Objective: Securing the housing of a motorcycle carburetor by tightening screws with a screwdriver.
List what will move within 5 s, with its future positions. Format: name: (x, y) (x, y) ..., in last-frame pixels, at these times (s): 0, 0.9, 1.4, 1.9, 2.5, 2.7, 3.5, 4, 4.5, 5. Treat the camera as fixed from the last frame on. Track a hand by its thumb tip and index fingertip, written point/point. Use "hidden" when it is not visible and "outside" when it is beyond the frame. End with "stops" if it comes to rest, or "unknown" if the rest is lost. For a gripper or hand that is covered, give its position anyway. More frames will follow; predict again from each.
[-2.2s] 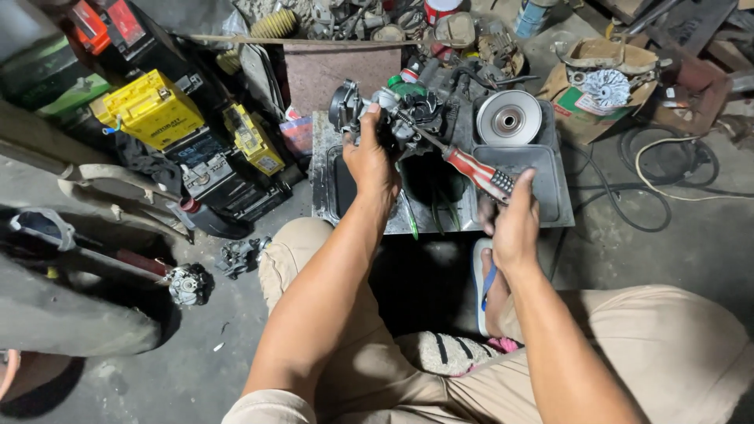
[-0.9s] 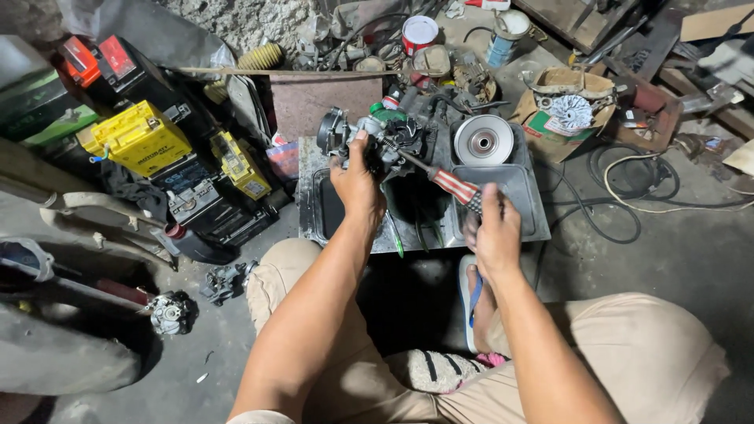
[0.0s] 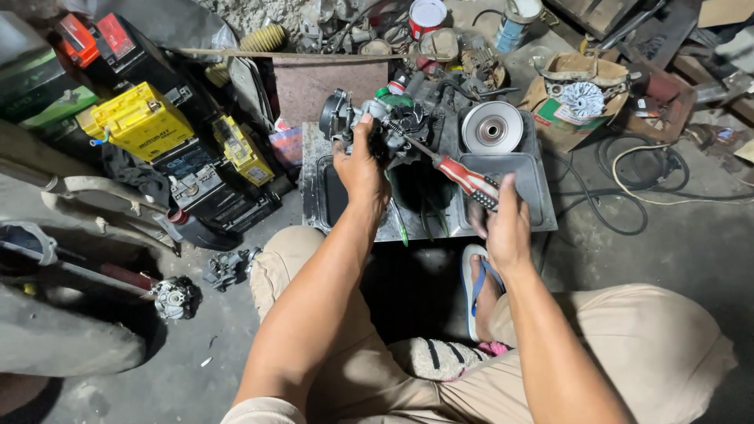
right hand: (505, 178)/(482, 197) (499, 176)/(475, 195) (504, 180)/(484, 196) (504, 174)/(488, 197) (508, 180)/(484, 202) (506, 175)/(484, 194) (494, 183)/(482, 193) (491, 183)/(477, 190) (502, 177)/(471, 202) (485, 188)/(484, 186)

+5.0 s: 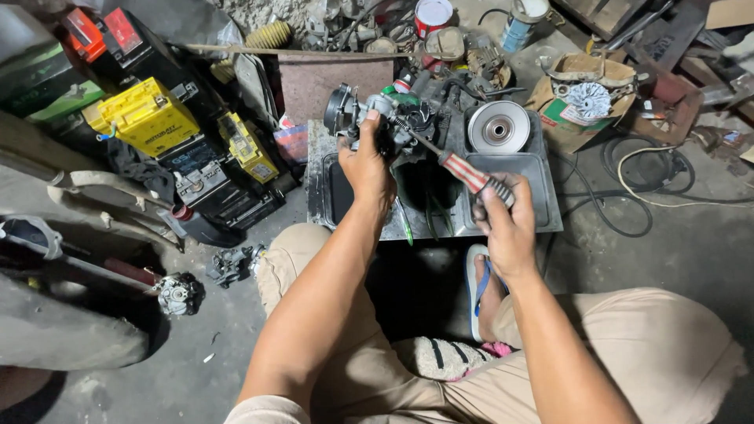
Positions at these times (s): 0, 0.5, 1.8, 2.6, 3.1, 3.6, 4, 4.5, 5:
right hand: (494, 188)/(492, 187) (512, 181)/(483, 200) (513, 181)/(486, 200) (508, 178)/(494, 183) (501, 177)/(490, 191) (517, 174)/(497, 197) (505, 178)/(492, 192) (512, 177)/(491, 195) (495, 185)/(485, 183)

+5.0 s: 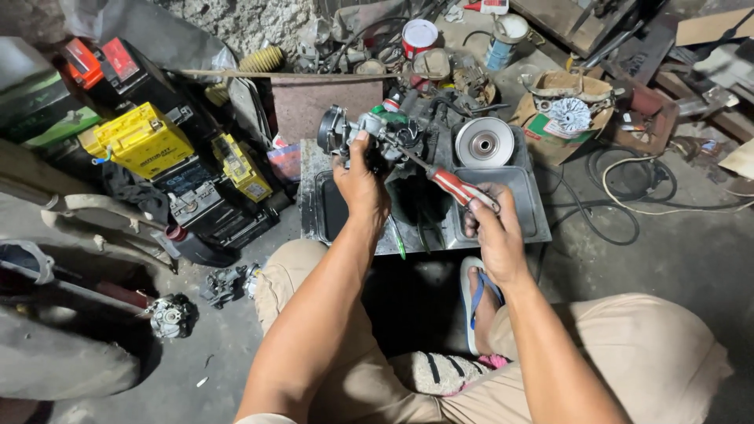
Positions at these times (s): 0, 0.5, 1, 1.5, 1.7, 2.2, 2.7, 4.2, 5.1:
right hand: (482, 195)/(473, 193) (498, 181)/(469, 209) (473, 198)/(473, 198) (495, 183)/(465, 212) (480, 194)/(478, 192) (491, 182)/(467, 211) (478, 193)/(475, 191) (500, 183)/(481, 211) (474, 191)/(475, 198)

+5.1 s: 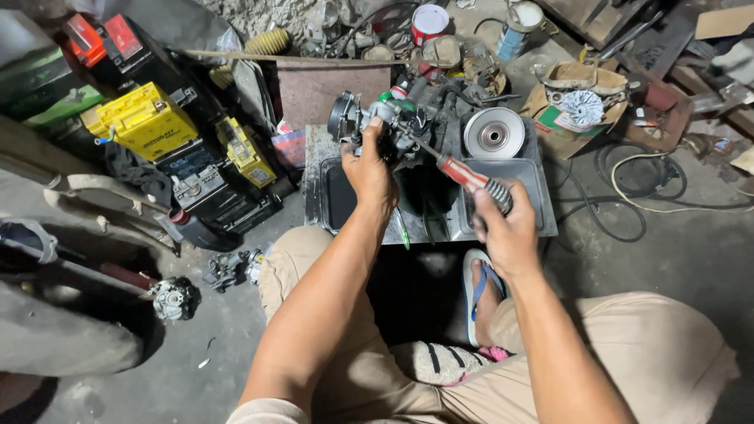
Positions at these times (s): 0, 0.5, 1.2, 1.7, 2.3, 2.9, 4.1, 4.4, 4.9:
right hand: (483, 186)/(483, 193) (506, 178)/(476, 209) (499, 180)/(478, 205) (496, 183)/(472, 211) (481, 192)/(479, 189) (490, 177)/(467, 204) (495, 179)/(466, 206) (497, 181)/(472, 201) (498, 178)/(472, 207)

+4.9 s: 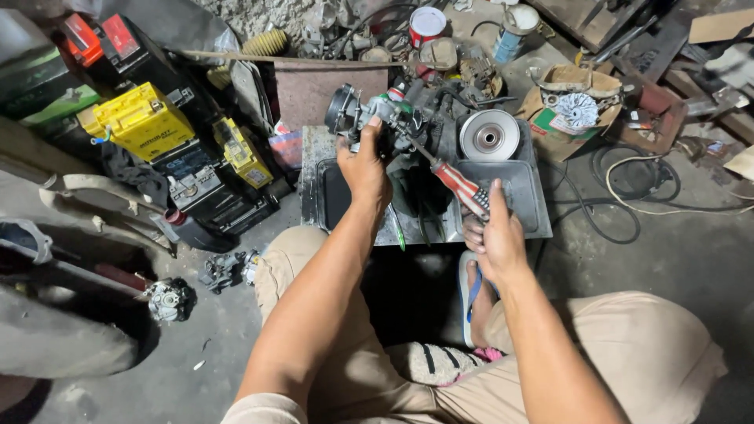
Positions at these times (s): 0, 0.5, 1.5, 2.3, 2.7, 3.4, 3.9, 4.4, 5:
grey metal carburetor with black cap: (372, 119) (368, 122) (373, 122) (373, 118) (371, 118) (373, 121) (373, 122) (370, 121) (336, 118)
screwdriver with stars-and-stripes handle: (448, 174) (446, 171) (448, 174) (448, 173) (446, 171) (452, 169) (453, 175) (447, 174) (435, 184)
left hand: (373, 119)/(360, 134) (371, 120)/(357, 135) (372, 123)/(361, 138) (372, 122)/(362, 138) (371, 123)/(360, 138) (372, 121)/(362, 137) (373, 121)/(363, 137) (372, 120)/(362, 137) (343, 102)/(328, 119)
right hand: (493, 179)/(468, 207) (479, 187)/(471, 195) (492, 178)/(469, 207) (496, 175)/(462, 206) (486, 180)/(464, 204) (486, 184)/(482, 189) (504, 175)/(475, 206) (496, 181)/(469, 203) (455, 195)/(452, 208)

